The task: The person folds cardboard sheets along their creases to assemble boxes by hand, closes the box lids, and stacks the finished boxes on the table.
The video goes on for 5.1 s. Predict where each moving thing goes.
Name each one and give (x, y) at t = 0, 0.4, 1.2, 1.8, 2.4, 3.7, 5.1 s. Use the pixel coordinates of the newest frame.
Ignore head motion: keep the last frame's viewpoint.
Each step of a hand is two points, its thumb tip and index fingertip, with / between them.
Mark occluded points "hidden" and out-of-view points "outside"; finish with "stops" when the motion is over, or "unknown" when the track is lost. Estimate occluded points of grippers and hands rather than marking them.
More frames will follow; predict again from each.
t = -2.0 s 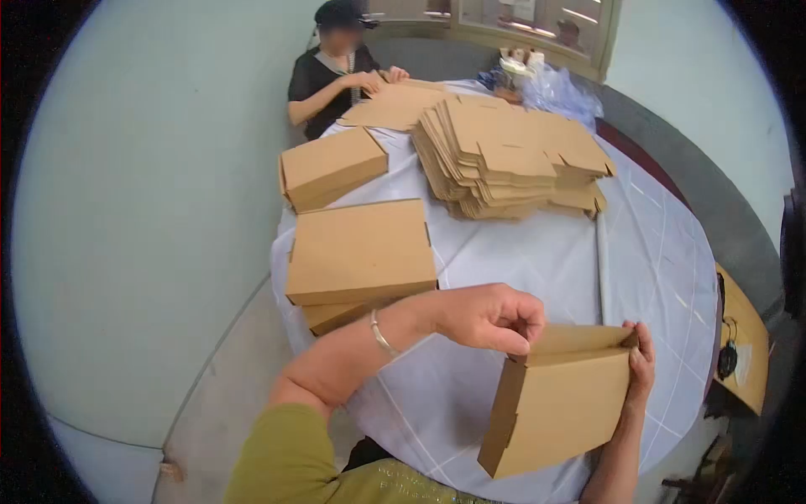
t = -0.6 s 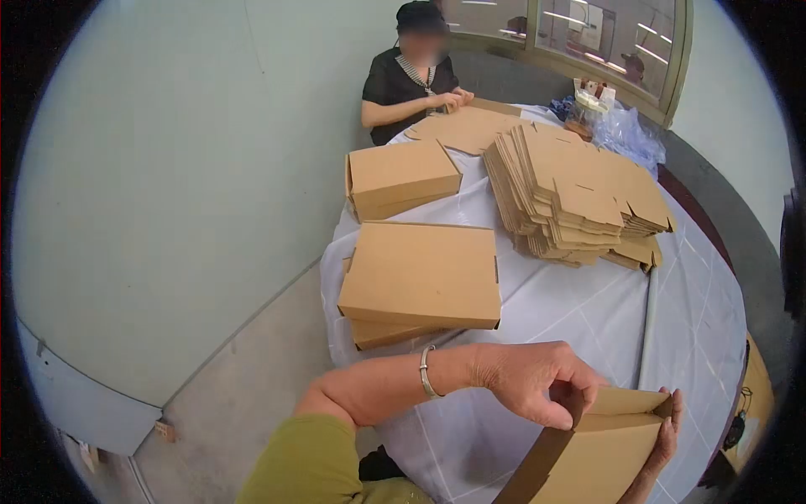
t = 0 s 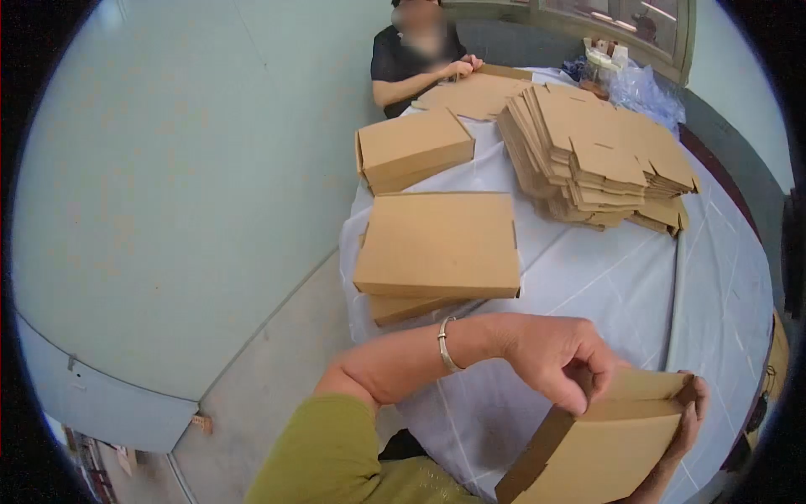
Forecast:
folded brown cardboard box: (600, 447) (596, 450) (605, 439) (600, 439) (610, 429) (615, 433) (629, 407)
left hand: (577, 409)/(576, 402) (555, 428)/(556, 415) (589, 389)/(594, 390) (574, 395)/(573, 395) (571, 407)/(595, 371) (584, 386)/(598, 386) (606, 361)/(634, 322)
right hand: (691, 408)/(695, 378) (685, 411)/(689, 381) (693, 406)/(696, 374) (688, 404)/(694, 373) (695, 400)/(701, 373) (689, 415)/(708, 366) (691, 419)/(717, 364)

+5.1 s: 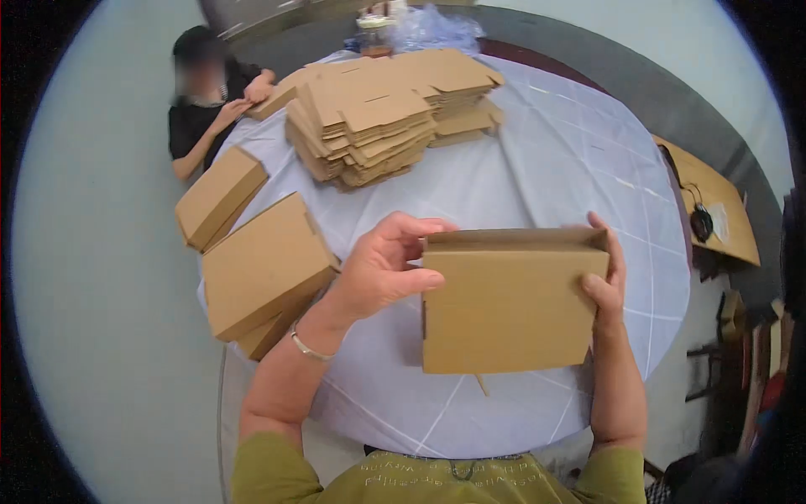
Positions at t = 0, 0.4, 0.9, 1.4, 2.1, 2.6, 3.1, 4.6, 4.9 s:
folded brown cardboard box: (510, 305) (510, 314) (508, 309) (497, 298) (503, 296) (497, 292) (254, 254) stops
left hand: (435, 282)/(437, 233) (435, 283)/(435, 245) (448, 266)/(455, 247) (437, 252)/(441, 230) (430, 242)/(446, 229) (427, 248)/(429, 225) (176, 255)/(165, 240) unknown
right hand: (586, 278)/(588, 214) (590, 267)/(588, 243) (584, 269)/(572, 238) (573, 249)/(560, 245) (578, 247)/(564, 246) (596, 242)/(567, 233) (573, 247)/(551, 242) (509, 310)/(505, 293) (447, 232)/(444, 209)

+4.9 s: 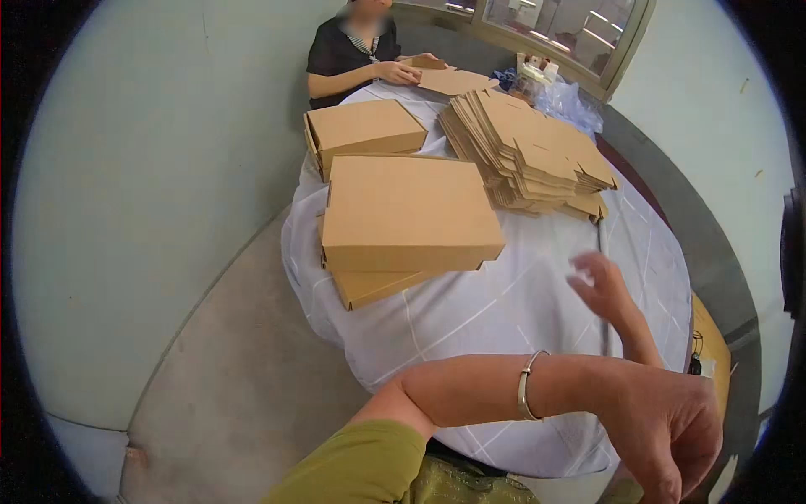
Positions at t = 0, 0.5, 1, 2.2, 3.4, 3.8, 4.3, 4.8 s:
die-cut cardboard box sheet: (542, 139) (545, 136) (543, 133) (566, 138) (563, 228) (630, 149) (582, 224) (598, 348)
left hand: outside outside outside (643, 488)/(650, 471) (599, 284)/(613, 270) (673, 158)/(677, 135) (583, 332)/(587, 294) (560, 434)/(584, 413)
right hand: (571, 282)/(574, 264) (522, 165)/(537, 167) (533, 158)/(540, 160) (625, 205)/(622, 181) (619, 388)/(624, 382) (626, 384)/(630, 378) (596, 430)/(648, 413) (605, 444)/(611, 433)

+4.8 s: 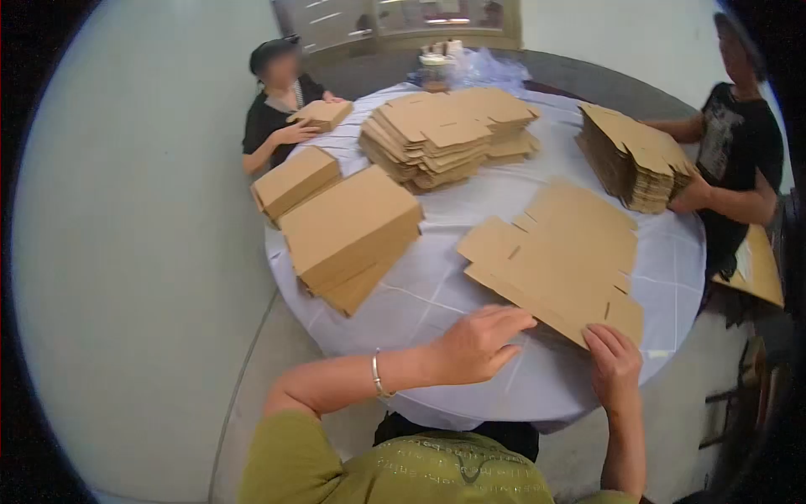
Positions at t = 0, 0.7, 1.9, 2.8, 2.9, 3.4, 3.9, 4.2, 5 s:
die-cut cardboard box sheet: (560, 262) (548, 276) (546, 265) (551, 268) (550, 270) (555, 272) stops
left hand: (513, 346)/(528, 319) (507, 348)/(508, 345) (457, 293)/(470, 276) (485, 321)/(490, 323) (485, 322)/(490, 325) (482, 321)/(489, 269) (479, 318)/(484, 266) (480, 296)/(475, 247) (490, 288)/(502, 282)
right hand: (594, 349)/(590, 334) (578, 367)/(581, 350) (540, 333)/(547, 331) (540, 349)/(554, 349) (533, 352)/(546, 350) (527, 348)/(543, 348) (527, 345)/(544, 347) (525, 338)/(538, 339) (522, 336)/(533, 335)

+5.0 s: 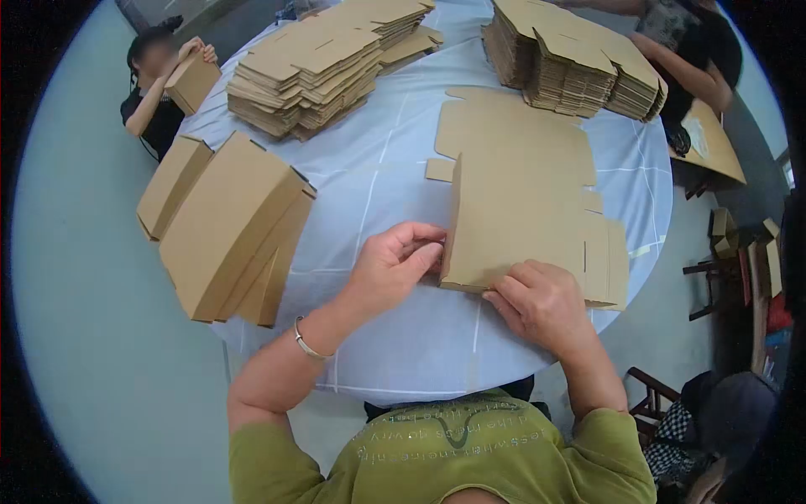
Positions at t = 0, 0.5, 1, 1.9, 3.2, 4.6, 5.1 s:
die-cut cardboard box sheet: (523, 202) (539, 211) (539, 210) (550, 197) (532, 208) (561, 212) (529, 208)
left hand: (435, 247)/(449, 233) (476, 214)/(452, 219) (453, 218)/(446, 222) (503, 274)/(496, 271) (509, 303)/(489, 296) (566, 312)/(592, 286) (561, 301)/(573, 292)
right hand: (494, 297)/(508, 294) (499, 303)/(518, 302) (501, 303)/(518, 303) (498, 303)/(516, 299) (603, 309)/(608, 301) (586, 315)/(596, 295) (589, 307)/(620, 280)

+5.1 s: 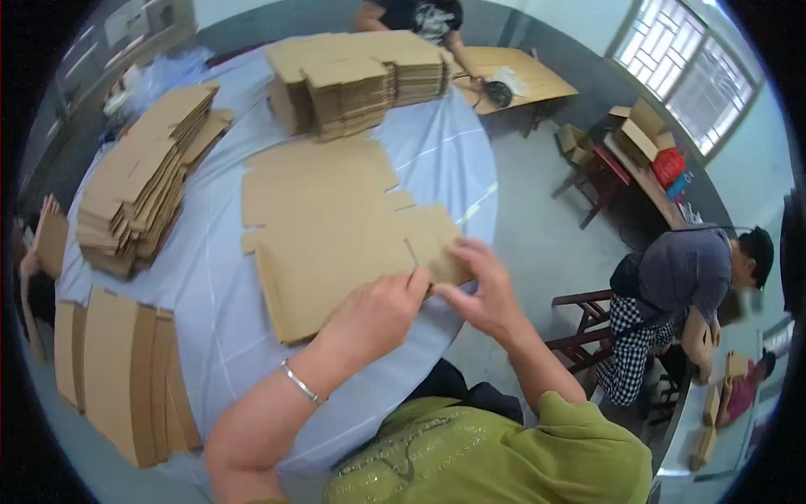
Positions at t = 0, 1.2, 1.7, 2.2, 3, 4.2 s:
die-cut cardboard box sheet: (334, 239) (317, 243) (320, 245) (324, 232) (327, 242) (329, 236)
left hand: (405, 300)/(410, 287) (405, 310)/(391, 313) (394, 311)/(392, 310) (387, 288)/(363, 288) (263, 257)/(257, 250) (257, 242)/(257, 235)
right hand: (438, 290)/(454, 250) (403, 254)/(412, 245) (412, 255)/(419, 240) (404, 227)/(416, 218) (407, 241)/(416, 221) (399, 215)/(409, 208)

